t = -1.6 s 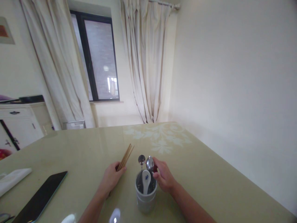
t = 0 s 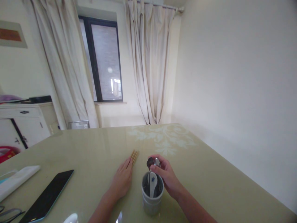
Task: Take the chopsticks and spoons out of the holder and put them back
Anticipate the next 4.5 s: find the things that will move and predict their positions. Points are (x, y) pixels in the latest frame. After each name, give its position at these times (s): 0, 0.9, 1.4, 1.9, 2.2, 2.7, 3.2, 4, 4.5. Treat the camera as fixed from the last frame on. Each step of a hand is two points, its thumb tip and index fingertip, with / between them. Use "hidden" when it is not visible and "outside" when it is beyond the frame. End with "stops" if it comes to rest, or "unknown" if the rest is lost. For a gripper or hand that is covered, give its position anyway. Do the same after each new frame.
small round metal spoon: (150, 165) (149, 165) (149, 165) (149, 166) (148, 164) (123, 162) (121, 156) (128, 160) (132, 164)
oval metal spoon: (157, 165) (158, 166) (158, 167) (158, 169) (157, 168) (156, 169) (155, 169) (163, 167) (155, 154)
bundle of wooden chopsticks: (134, 158) (133, 173) stops
left hand: (131, 171)/(133, 159) (136, 179)/(138, 163) (138, 180)/(141, 167) (139, 164)/(142, 164) (152, 169)/(153, 170) (119, 154)/(119, 154) (117, 161)/(120, 158) (128, 162)/(129, 162) (135, 165)/(135, 164)
right hand: (150, 166)/(150, 160) (153, 162)/(150, 159) (155, 161)/(150, 159) (164, 153)/(153, 157) (158, 155)/(152, 160) (155, 158)/(152, 164) (155, 158)/(152, 165) (169, 150)/(164, 155) (171, 148)/(168, 152)

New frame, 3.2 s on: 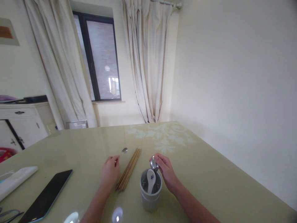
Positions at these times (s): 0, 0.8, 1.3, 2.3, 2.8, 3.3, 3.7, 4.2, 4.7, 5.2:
white ceramic soup spoon: (151, 180) (151, 180) (151, 180) (151, 180) (151, 180) (151, 180) (151, 180) (151, 180) (151, 180) (157, 165)
small round metal spoon: (120, 154) (127, 159) (132, 162) (128, 167) stops
oval metal spoon: (154, 166) (161, 165) (154, 151) (143, 160) (141, 157) (127, 154) (127, 159) stops
left hand: (116, 159)/(119, 157) (127, 160)/(128, 161) (134, 163)/(134, 162) (133, 163)/(137, 162) (130, 161)/(134, 160) (120, 159)/(122, 159) (117, 162)/(120, 163) (118, 163)/(121, 164) (117, 163)/(120, 163) (117, 162)/(120, 161)
right hand: (154, 155)/(150, 163) (167, 148)/(162, 152) (170, 145)/(167, 149) (153, 155)/(150, 153) (154, 155)/(151, 149) (155, 155)/(151, 151) (153, 159)/(150, 160) (149, 173)/(152, 169) (150, 172)/(153, 171) (161, 150)/(161, 153)

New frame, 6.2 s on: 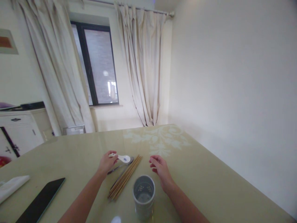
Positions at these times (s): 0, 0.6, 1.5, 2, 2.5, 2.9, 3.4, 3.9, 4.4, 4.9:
gray cylindrical utensil holder: (144, 199) (144, 197) (135, 169) (135, 169) (137, 172) (149, 202) (151, 197) stops
wooden chopstick: hidden hidden hidden hidden hidden hidden hidden (136, 167) (139, 170) (159, 152)
left hand: (119, 154)/(118, 153) (119, 162)/(121, 160) (129, 177)/(132, 174) (135, 185)/(130, 190) (139, 178)/(133, 158) outside/(151, 184) (127, 181)/(130, 178) (127, 178)/(126, 182) (131, 178)/(132, 181) (129, 171)/(131, 174)
right hand: (149, 157)/(150, 159) (156, 218)/(137, 183) (147, 161)/(152, 167) (152, 157)/(161, 168) (155, 154)/(162, 165) (154, 154)/(162, 165) (153, 156)/(161, 166) (149, 159)/(155, 170) (145, 163)/(147, 174) (164, 147)/(161, 149)

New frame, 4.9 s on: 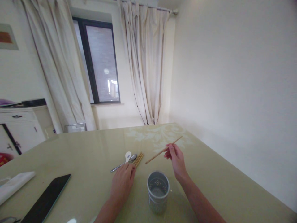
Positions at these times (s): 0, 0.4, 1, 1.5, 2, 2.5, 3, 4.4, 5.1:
wooden chopstick: (164, 150) (163, 161) (151, 170) (151, 170) hidden hidden hidden hidden hidden
wooden chopstick: hidden hidden (149, 167) (171, 156) (154, 170) hidden hidden hidden hidden
wooden chopstick: hidden hidden hidden hidden (141, 167) (175, 150) (163, 164) hidden hidden
left hand: (134, 169)/(135, 172) (131, 173)/(132, 176) (146, 172)/(145, 176) (128, 171)/(129, 174) (137, 171)/(136, 175) (129, 173)/(130, 174) (129, 174)/(130, 176) (156, 203)/(157, 174) (126, 173)/(126, 174)
right hand: (169, 145)/(166, 147) (165, 150)/(163, 156) (150, 158)/(149, 164) (178, 143)/(171, 144) (152, 158)/(151, 167) (180, 142)/(175, 145) (165, 151)/(159, 156) (156, 157)/(155, 160) (160, 151)/(158, 165)

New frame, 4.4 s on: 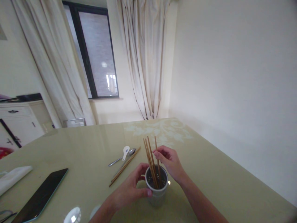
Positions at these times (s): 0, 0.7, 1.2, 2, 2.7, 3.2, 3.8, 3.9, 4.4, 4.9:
wooden chopstick: hidden (131, 158) (140, 162) (167, 153) (160, 159) (154, 160) (154, 160) (154, 159) hidden hidden
wooden chopstick: hidden hidden (134, 157) (134, 157) (137, 162) (139, 162) (139, 162) (139, 162) (146, 160) (178, 142)
left hand: (154, 197)/(155, 168) (124, 167)/(125, 168) (135, 166)/(135, 170) (126, 167)/(127, 168) (133, 165)/(133, 169) (138, 163)/(138, 166) (138, 163)/(138, 165) (138, 164)/(138, 166) (144, 163)/(144, 167) (146, 160)/(148, 155)
right hand: (154, 152)/(153, 155) (159, 145)/(157, 159) (149, 156)/(150, 162) (171, 142)/(167, 144) (160, 148)/(159, 155) (153, 156)/(155, 161) (154, 157)/(152, 158) (154, 157)/(152, 158) (153, 150)/(152, 158) (184, 135)/(178, 140)

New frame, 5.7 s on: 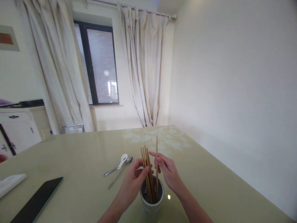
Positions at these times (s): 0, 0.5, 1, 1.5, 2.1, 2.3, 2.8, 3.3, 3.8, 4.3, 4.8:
small round metal spoon: (119, 174) (119, 174) (119, 174) (119, 174) (119, 174) (119, 174) (119, 174) (119, 174) (119, 174) (126, 165) (131, 174)
oval metal spoon: (117, 167) (117, 167) (117, 167) (117, 167) (115, 161) (118, 161) (118, 159) (148, 170) (149, 172) (147, 177) (147, 177)
left hand: (151, 166)/(151, 165) (153, 172)/(156, 169) (121, 163)/(117, 166) (119, 167)/(117, 169) (118, 169)/(120, 169) (118, 169)/(118, 169) (121, 161)/(122, 163) (140, 180)/(145, 176) (126, 169)/(127, 169) (121, 172)/(120, 169) (123, 177)/(124, 183)
right hand: (157, 156)/(148, 153) (147, 166)/(150, 170) (153, 164)/(150, 171) (158, 158)/(151, 169) (159, 158)/(152, 169) (159, 157)/(152, 169) (165, 153)/(156, 160) (165, 162)/(159, 165) (154, 165)/(153, 165) (154, 163)/(153, 164) (162, 154)/(160, 157)

